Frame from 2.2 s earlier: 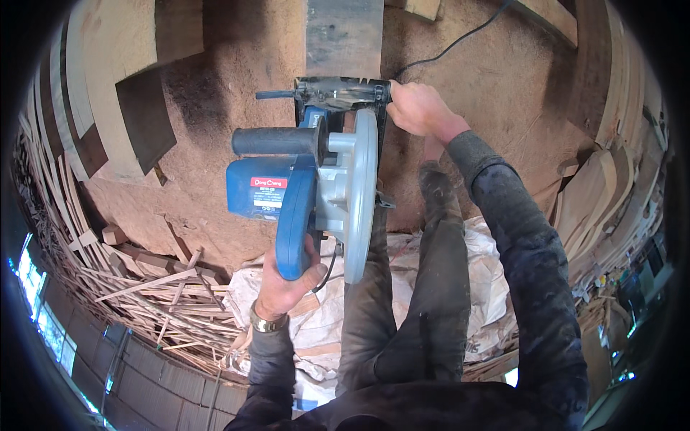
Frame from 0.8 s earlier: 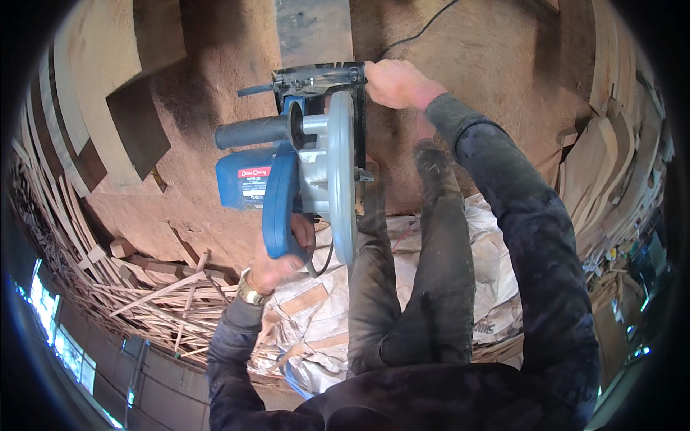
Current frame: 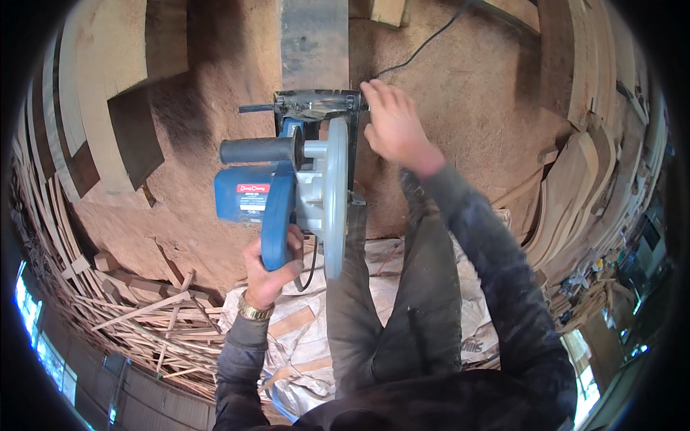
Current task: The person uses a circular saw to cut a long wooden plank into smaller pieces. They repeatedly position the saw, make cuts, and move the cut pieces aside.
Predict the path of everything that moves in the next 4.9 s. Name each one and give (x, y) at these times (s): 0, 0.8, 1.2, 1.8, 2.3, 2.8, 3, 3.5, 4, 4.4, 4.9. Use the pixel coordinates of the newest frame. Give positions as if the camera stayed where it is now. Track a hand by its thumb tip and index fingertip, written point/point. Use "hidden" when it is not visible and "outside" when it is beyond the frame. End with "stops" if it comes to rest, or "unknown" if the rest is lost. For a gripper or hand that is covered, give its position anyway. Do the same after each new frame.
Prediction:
blue and grey corded circular saw: (296, 183) (311, 178) (307, 176) (297, 170) (301, 168) (300, 165) (300, 157) (301, 144) (302, 134) (303, 120) (301, 105)
left hand: (302, 268)/(296, 247) (291, 149)/(299, 109) (296, 138)/(290, 112) (275, 123)/(261, 108) (285, 136)/(270, 116) (290, 133)/(274, 114) (286, 128)/(274, 109) (286, 113)/(275, 97) (286, 102)/(277, 86) (284, 90)/(277, 78) (289, 74)/(279, 65)
right hand: (376, 119)/(373, 94) (269, 243)/(297, 218) (265, 231)/(287, 214) (240, 226)/(265, 216) (259, 228)/(271, 216) (263, 230)/(277, 216) (264, 224)/(278, 212) (267, 208)/(278, 198) (267, 198)/(280, 188) (263, 185)/(279, 176) (269, 172)/(283, 161)

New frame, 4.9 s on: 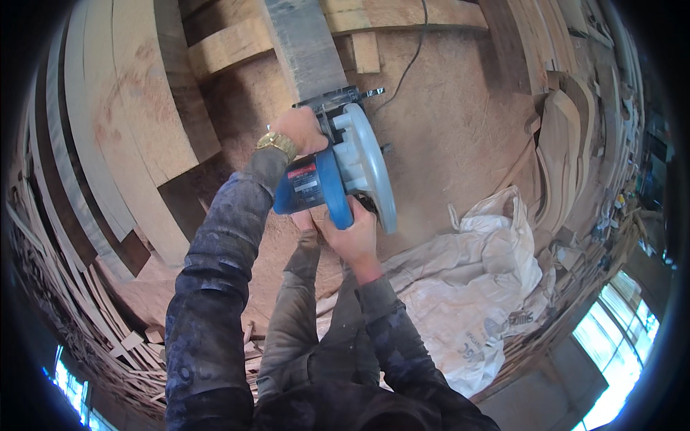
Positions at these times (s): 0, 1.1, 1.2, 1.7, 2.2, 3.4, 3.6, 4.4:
blue and grey corded circular saw: (334, 162) (328, 131) (329, 130) (327, 128) (326, 124) (316, 108) (318, 116) (334, 120)
left hand: (317, 140)/(304, 133) (310, 106)/(296, 100) (309, 100)/(295, 87) (345, 157)/(329, 147) (344, 147)/(326, 156) (319, 108)/(301, 119) (318, 91)/(304, 97) (297, 41)/(291, 50)
right hand: (328, 216)/(335, 206) (319, 176)/(325, 174) (318, 176)/(324, 173) (320, 156)/(324, 152) (320, 167)/(331, 154) (344, 109)/(345, 72) (343, 91)/(346, 51) (329, 40)/(330, 6)

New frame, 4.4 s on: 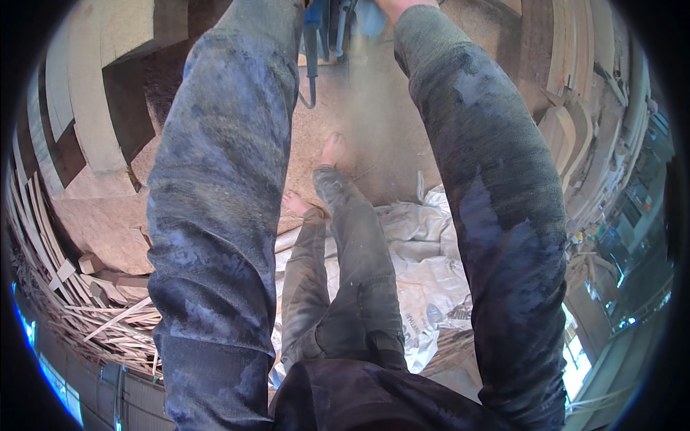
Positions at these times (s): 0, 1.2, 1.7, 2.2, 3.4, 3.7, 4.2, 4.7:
blue and grey corded circular saw: (332, 11) outside outside outside hidden outside outside hidden

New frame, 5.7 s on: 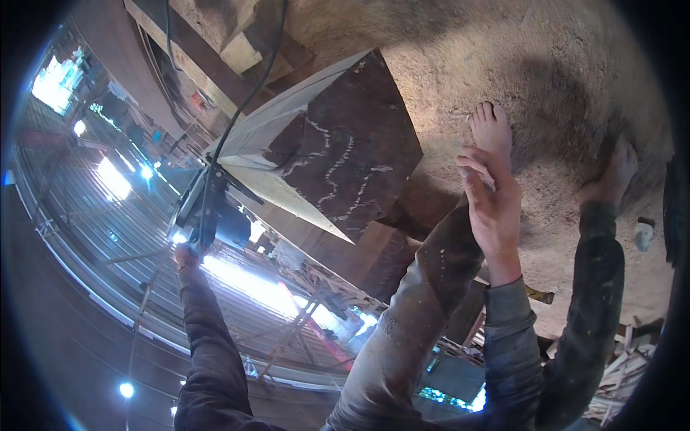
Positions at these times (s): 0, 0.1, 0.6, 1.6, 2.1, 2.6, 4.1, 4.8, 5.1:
blue and grey corded circular saw: (210, 210) (209, 213) (212, 217) (240, 183) (215, 227) hidden (213, 196) (222, 189) (222, 185)
left hand: (200, 245)/(192, 244) (200, 242)/(194, 242) (195, 244)/(197, 246) (221, 220)/(222, 216) (209, 225)/(208, 225) unknown
right hand: (469, 169)/(468, 149) (450, 170)/(449, 147) (349, 211)/(340, 157) (347, 293)/(336, 238) (272, 261)/(286, 226) (185, 192)/(211, 154) (229, 244)/(216, 218) (231, 241)/(220, 223) (231, 236)/(225, 222)

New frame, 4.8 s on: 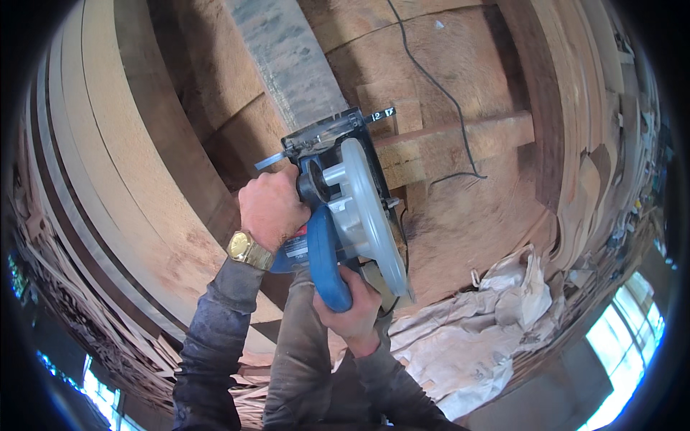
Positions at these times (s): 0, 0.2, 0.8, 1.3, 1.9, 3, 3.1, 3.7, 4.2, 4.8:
blue and grey corded circular saw: (336, 210) (339, 207) (325, 200) (299, 176) (313, 175) (323, 188) (327, 192) (324, 190) (325, 181) (318, 184)
left hand: (297, 200)/(291, 184) (295, 194)/(289, 179) (266, 153)/(255, 141) (239, 121)/(228, 112) (248, 127)/(237, 117) (269, 142)/(251, 128) (272, 147)/(254, 134) (279, 151)/(274, 138) (291, 156)/(276, 136) (249, 142)/(252, 148)
right hand: (317, 288)/(335, 267) (316, 282)/(331, 266) (281, 265)/(301, 245) (267, 258)/(290, 238) (274, 249)/(295, 237) (283, 258)/(303, 243) (285, 257)/(304, 242) (301, 246)/(314, 232) (309, 241)/(319, 229) (318, 239)/(327, 229)

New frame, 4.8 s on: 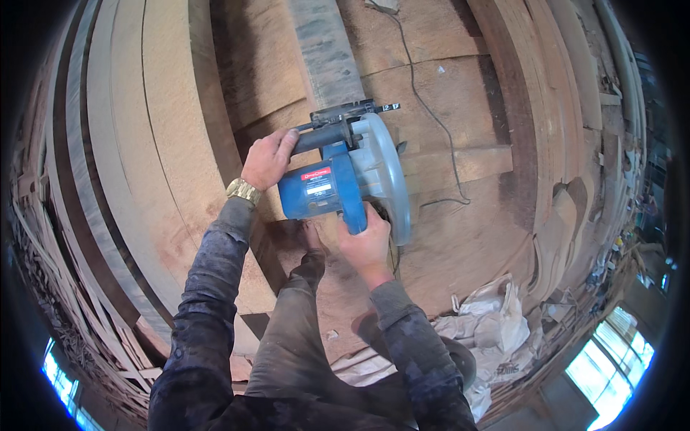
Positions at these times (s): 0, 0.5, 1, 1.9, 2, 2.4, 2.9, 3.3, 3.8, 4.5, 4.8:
blue and grey corded circular saw: (347, 175) (346, 170) (345, 166) (343, 162) (344, 162) (347, 160) (340, 159) (337, 146) (329, 122) (322, 90) (322, 80)
left hand: (298, 132)/(293, 141) (284, 125)/(285, 135) (280, 123)/(281, 132) (327, 191)/(317, 178) (346, 201)/(337, 191) (366, 190)/(351, 185) (341, 168)/(331, 169) (340, 166)/(331, 169) (337, 138)/(327, 143) (335, 89)/(323, 98) (330, 72)/(316, 83)
right hand: (341, 218)/(349, 212) (338, 213)/(346, 208) (334, 214)/(343, 202) (325, 204)/(335, 195) (328, 201)/(336, 194) (342, 204)/(356, 192) (361, 173)/(370, 133) (358, 166)/(361, 127) (356, 137)/(354, 100) (353, 84)/(354, 48) (350, 67)/(351, 32)

